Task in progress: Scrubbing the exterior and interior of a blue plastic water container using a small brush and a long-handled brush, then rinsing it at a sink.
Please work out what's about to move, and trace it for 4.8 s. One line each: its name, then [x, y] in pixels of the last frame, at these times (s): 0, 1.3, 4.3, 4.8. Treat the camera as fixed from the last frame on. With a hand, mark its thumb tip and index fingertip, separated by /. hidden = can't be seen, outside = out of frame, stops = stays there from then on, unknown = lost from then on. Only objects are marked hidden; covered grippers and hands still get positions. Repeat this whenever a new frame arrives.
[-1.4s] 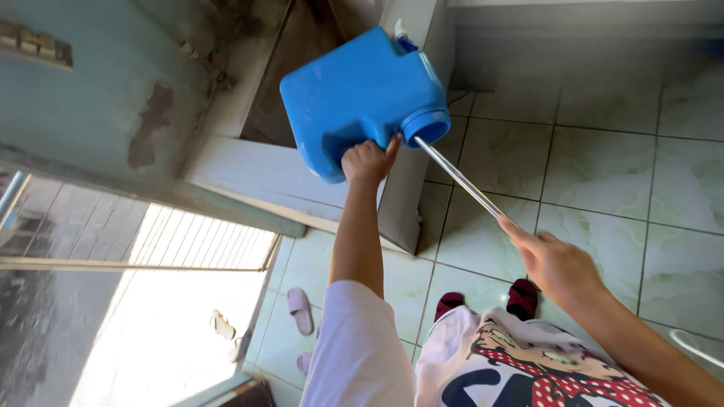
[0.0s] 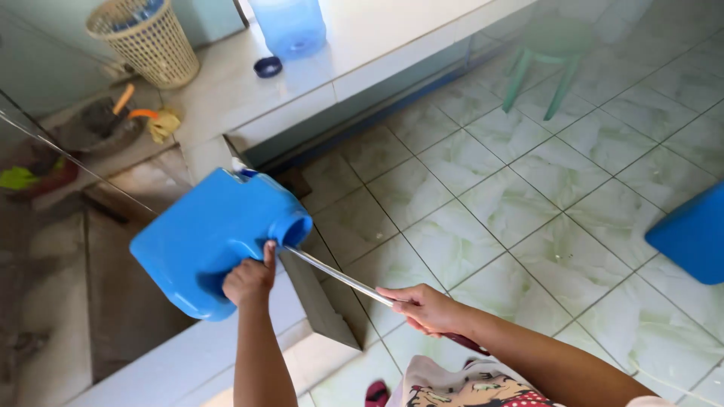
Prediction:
blue plastic water container: [217, 242] [217, 223] [249, 292] hidden
long-handled metal brush with white head: [345, 279] [349, 285] [350, 330] [351, 328]
left hand: [271, 241]/[251, 270] [287, 233]/[250, 254] [252, 260]/[200, 254] unknown
right hand: [397, 308]/[377, 292] [419, 340]/[398, 313] [432, 396]/[409, 369] [442, 389]/[415, 364]

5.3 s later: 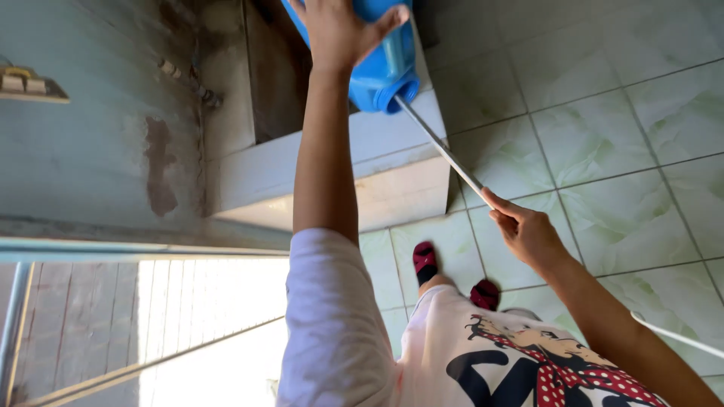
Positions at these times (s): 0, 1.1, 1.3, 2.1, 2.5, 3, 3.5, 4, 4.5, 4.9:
blue plastic water container: hidden [400, 29] [401, 35] [405, 32] [400, 32] [407, 24] [418, 14] [415, 16] [418, 11] [417, 10]
long-handled metal brush with white head: [441, 147] [491, 135] [488, 145] [460, 115] [459, 143] [468, 119] [446, 127] [452, 141] [457, 151] [452, 152]
right hand: [493, 218]/[486, 191] [532, 213]/[530, 175] [528, 217]/[524, 175] [479, 169]/[470, 130] [485, 203]/[478, 162] [493, 188]/[485, 143] [467, 185]/[465, 145] [485, 228]/[483, 186] [500, 255]/[499, 211] [486, 246]/[484, 203]

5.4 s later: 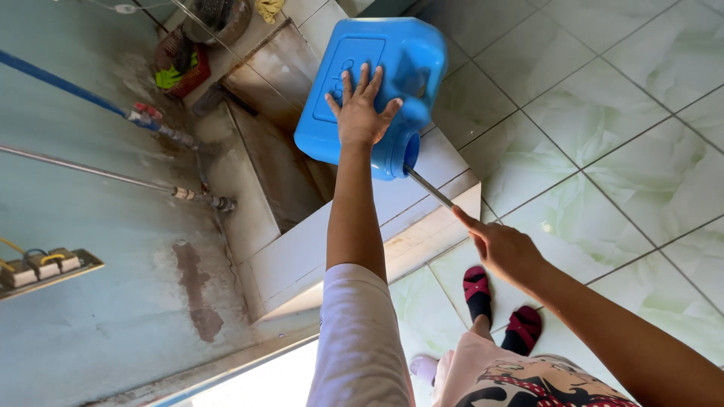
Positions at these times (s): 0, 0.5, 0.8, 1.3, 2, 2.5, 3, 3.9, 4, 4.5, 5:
blue plastic water container: [371, 96] [369, 75] [372, 77] [372, 82] [372, 73] [365, 79] [353, 86] [350, 74] [352, 69] [356, 64] [369, 63]
long-handled metal brush with white head: [429, 188] [429, 154] [427, 139] [432, 136] [443, 169] [447, 165] [418, 136] [410, 165] [414, 140] [411, 167] [403, 173]
left hand: [405, 101]/[381, 66] [396, 91]/[378, 69] [396, 91]/[379, 71] [397, 94]/[381, 72] [384, 86]/[383, 74] [383, 87]/[380, 74] [390, 88]/[371, 58] [393, 96]/[373, 57] [395, 94]/[375, 53] [395, 96]/[379, 52] [404, 104]/[392, 53]
right hand: [473, 230]/[455, 197] [466, 197]/[450, 165] [461, 188]/[443, 155] [467, 181]/[449, 149] [496, 221]/[473, 184] [504, 227]/[484, 190] [454, 171]/[431, 138] [442, 219]/[437, 183] [436, 188]/[430, 153] [447, 228]/[439, 189] [443, 233]/[434, 202]

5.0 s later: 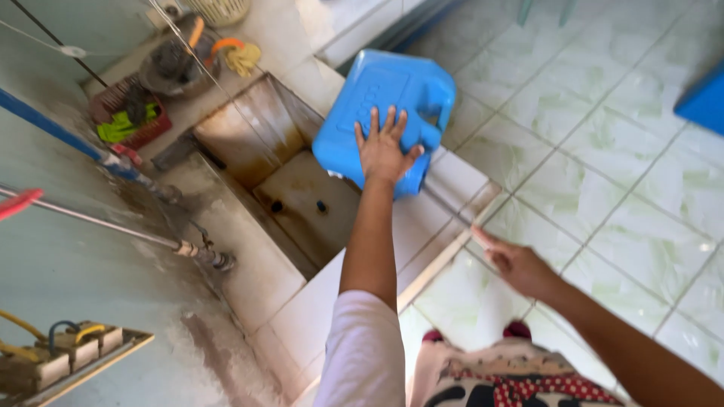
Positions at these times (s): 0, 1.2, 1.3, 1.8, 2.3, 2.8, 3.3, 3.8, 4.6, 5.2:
blue plastic water container: [385, 120] [395, 142] [405, 144] [386, 173] [341, 175] [309, 135] [286, 165] [298, 175] [321, 180] [304, 179]
long-handled metal brush with white head: [447, 206] [508, 181] [499, 170] [468, 139] [409, 101] [336, 73] [301, 81] [309, 64] stops
left hand: [421, 151]/[404, 111] [428, 168]/[416, 152] [442, 173]/[438, 161] [455, 161]/[453, 160] [375, 184]/[377, 180] [271, 155]/[286, 152] [248, 159]/[264, 169] [276, 169]/[288, 183] [293, 168]/[296, 174] [315, 162]/[310, 165]
right hand: [489, 253]/[477, 226] [578, 246]/[568, 237] [566, 231]/[557, 222] [548, 169]/[533, 158] [476, 100]/[461, 92] [384, 81]/[373, 79] [333, 92]/[330, 92] [296, 93]/[293, 93] [273, 150]/[273, 158] [299, 160]/[305, 172]

